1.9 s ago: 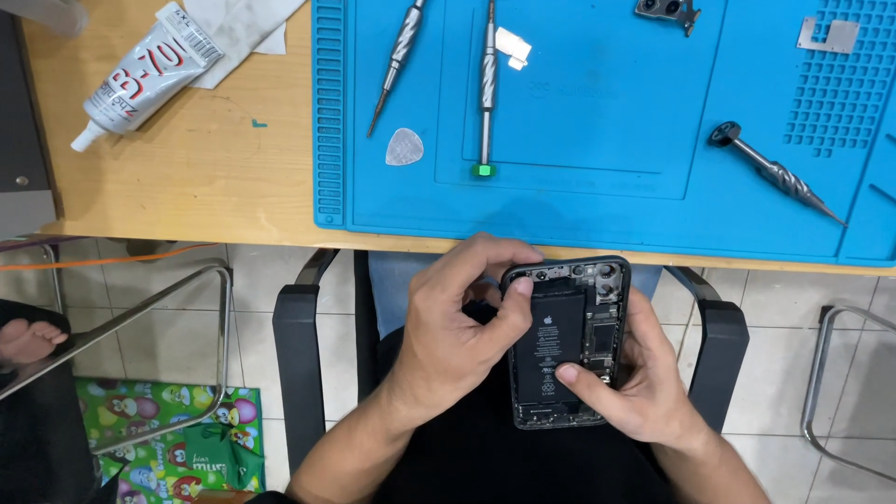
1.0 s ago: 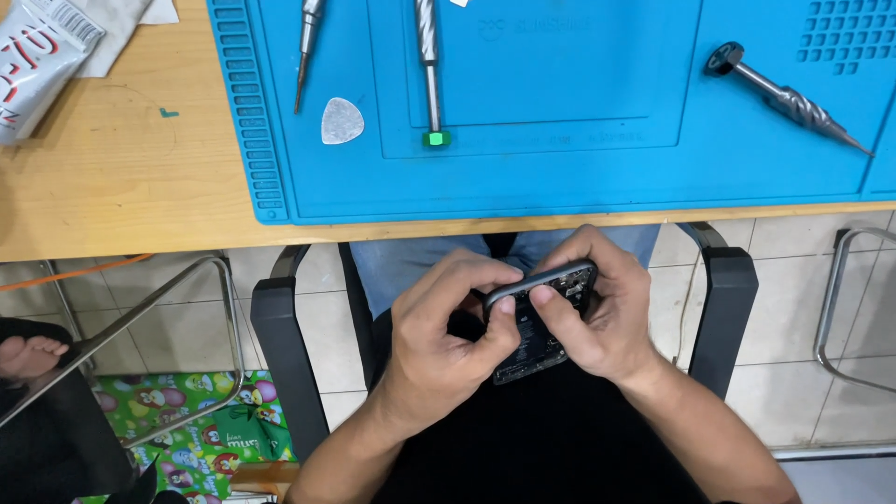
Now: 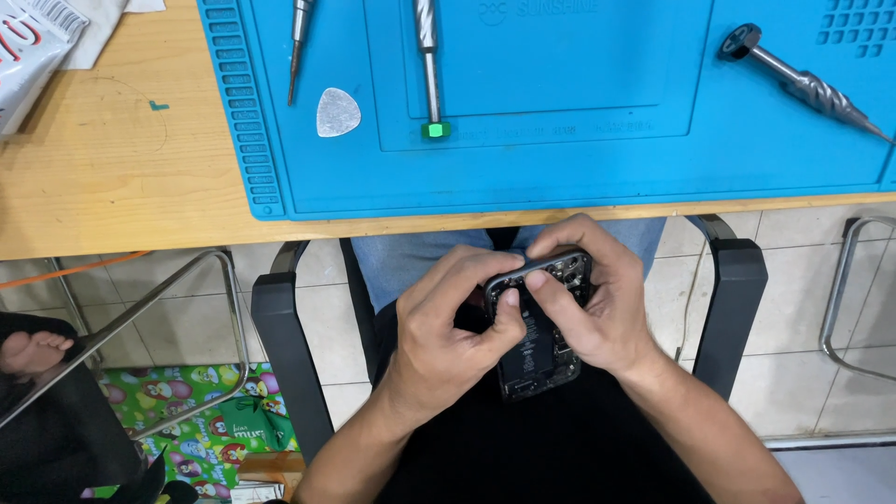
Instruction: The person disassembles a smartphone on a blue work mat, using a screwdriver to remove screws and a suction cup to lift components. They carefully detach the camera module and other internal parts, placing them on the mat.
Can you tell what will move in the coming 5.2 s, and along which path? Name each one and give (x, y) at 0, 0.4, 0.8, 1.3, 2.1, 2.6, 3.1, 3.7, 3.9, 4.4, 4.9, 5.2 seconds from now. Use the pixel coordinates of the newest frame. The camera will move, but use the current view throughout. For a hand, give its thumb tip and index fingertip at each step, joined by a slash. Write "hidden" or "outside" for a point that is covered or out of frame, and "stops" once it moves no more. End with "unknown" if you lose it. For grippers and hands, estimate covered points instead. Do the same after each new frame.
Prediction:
opened black smartphone: (539, 322) (536, 335) (534, 341) (529, 341) (530, 339) (526, 342) (528, 377) (534, 396) (529, 390) (531, 384) stops
left hand: (509, 287)/(516, 269) (510, 289)/(517, 266) (499, 294)/(515, 274) (498, 293)/(503, 277) (494, 296)/(491, 289) (486, 290)/(485, 282) (493, 324)/(485, 310) (495, 347)/(484, 345) (494, 345)/(485, 335) (489, 326)/(489, 315) (487, 336)/(497, 312) (481, 336)/(495, 310)
right hand: (531, 271)/(539, 263) (529, 277)/(527, 255) (530, 286)/(525, 259) (527, 285)/(532, 259) (524, 294)/(532, 256) (521, 300)/(532, 233) (537, 346)/(576, 248) (552, 378)/(604, 265) (547, 368)/(593, 254) (540, 351)/(571, 240) (550, 345)/(565, 242) (548, 343)/(556, 244)

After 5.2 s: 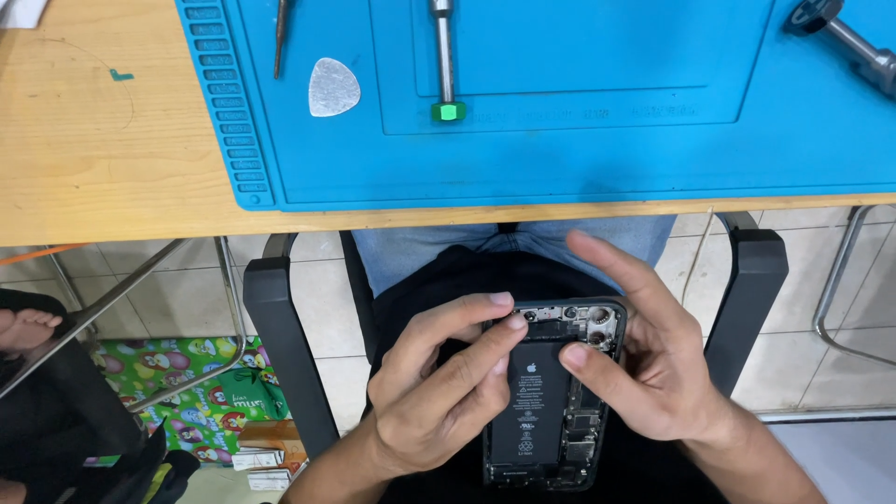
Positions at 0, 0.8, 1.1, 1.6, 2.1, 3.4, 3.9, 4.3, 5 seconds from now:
opened black smartphone: (552, 395) (557, 394) (556, 390) (564, 395) (561, 394) (577, 398) (578, 401) (612, 325) (574, 118)
green-capped silver screwdriver: (442, 31) (442, 31) (442, 31) (442, 31) (442, 31) (442, 31) (442, 31) (442, 31) outside
left hand: (497, 342)/(514, 316) (500, 339)/(516, 314) (510, 334)/(525, 304) (547, 306)/(552, 310) (568, 295)/(556, 291) (562, 317)/(568, 320) (529, 343)/(544, 325) (422, 287)/(376, 235) (397, 115)/(355, 45)
right hand: (567, 349)/(580, 239) (564, 356)/(557, 252) (562, 354)/(530, 284) (572, 362)/(534, 273) (560, 372)/(565, 361) (583, 385)/(555, 312) (582, 388)/(551, 288) (615, 334)/(613, 269) (535, 130)/(465, 10)

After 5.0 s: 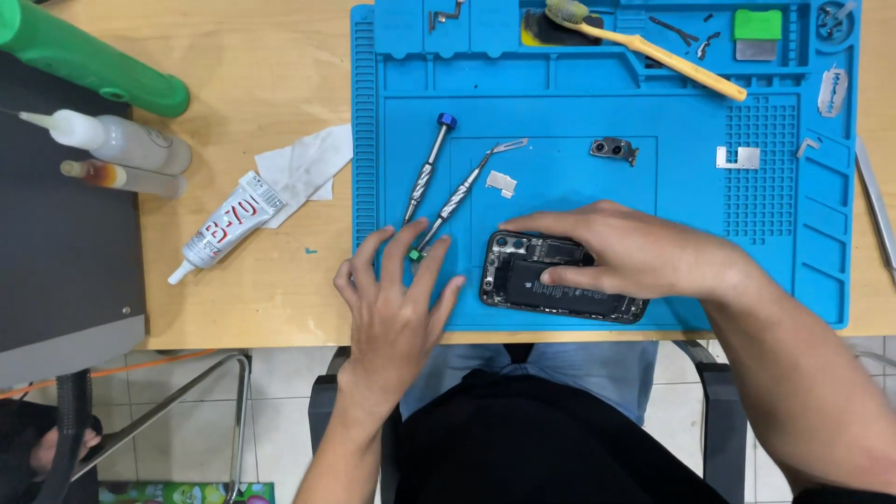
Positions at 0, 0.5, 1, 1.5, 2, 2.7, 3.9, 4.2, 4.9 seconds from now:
dual-lens camera module: (612, 148) (626, 146) (645, 145) (550, 227) (532, 224) (510, 228) (506, 226) (505, 228) (523, 228)
green-capped silver screwdriver: (451, 204) hidden hidden hidden (469, 192) stops
left hand: (463, 273)/(448, 240) (581, 168)/(604, 137) (611, 166)/(675, 72) (532, 208)/(538, 179) (475, 228)/(490, 231) (475, 248)/(492, 239) (480, 243)/(496, 239) (484, 241)/(497, 237) (490, 240)/(516, 231)
right hand: (541, 283)/(501, 225) (549, 271)/(535, 224) (649, 172)/(673, 141) (569, 220)/(575, 223) (554, 226)/(572, 247) (528, 230)/(544, 251) (516, 228)/(555, 261) (515, 233)/(568, 260) (567, 265)/(558, 242)

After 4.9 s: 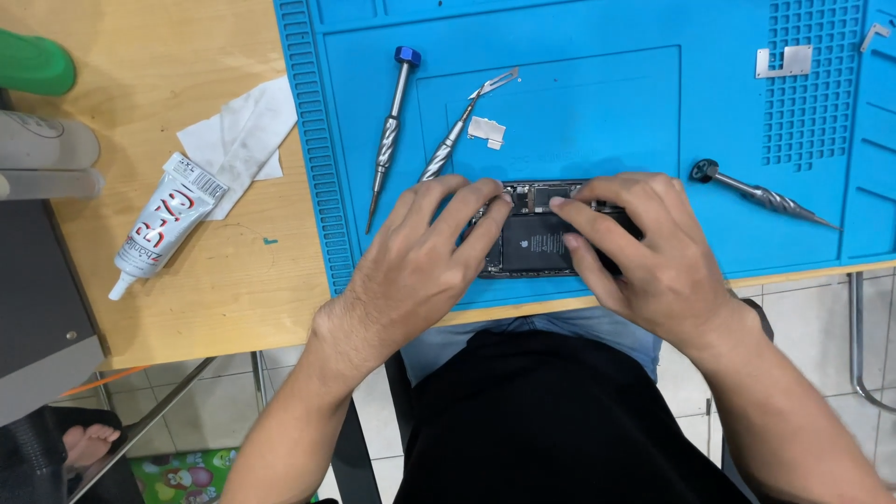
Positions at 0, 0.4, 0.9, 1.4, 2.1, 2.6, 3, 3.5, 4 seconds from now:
left hand: (475, 214)/(505, 198) (482, 212)/(504, 190) stops
right hand: (570, 231)/(558, 206) (566, 219)/(537, 198) (559, 225)/(537, 194) (561, 226)/(538, 198) (559, 230)/(540, 197) (567, 227)/(542, 203) (565, 226)/(540, 199) (566, 219)/(539, 195) (570, 233)/(541, 213)

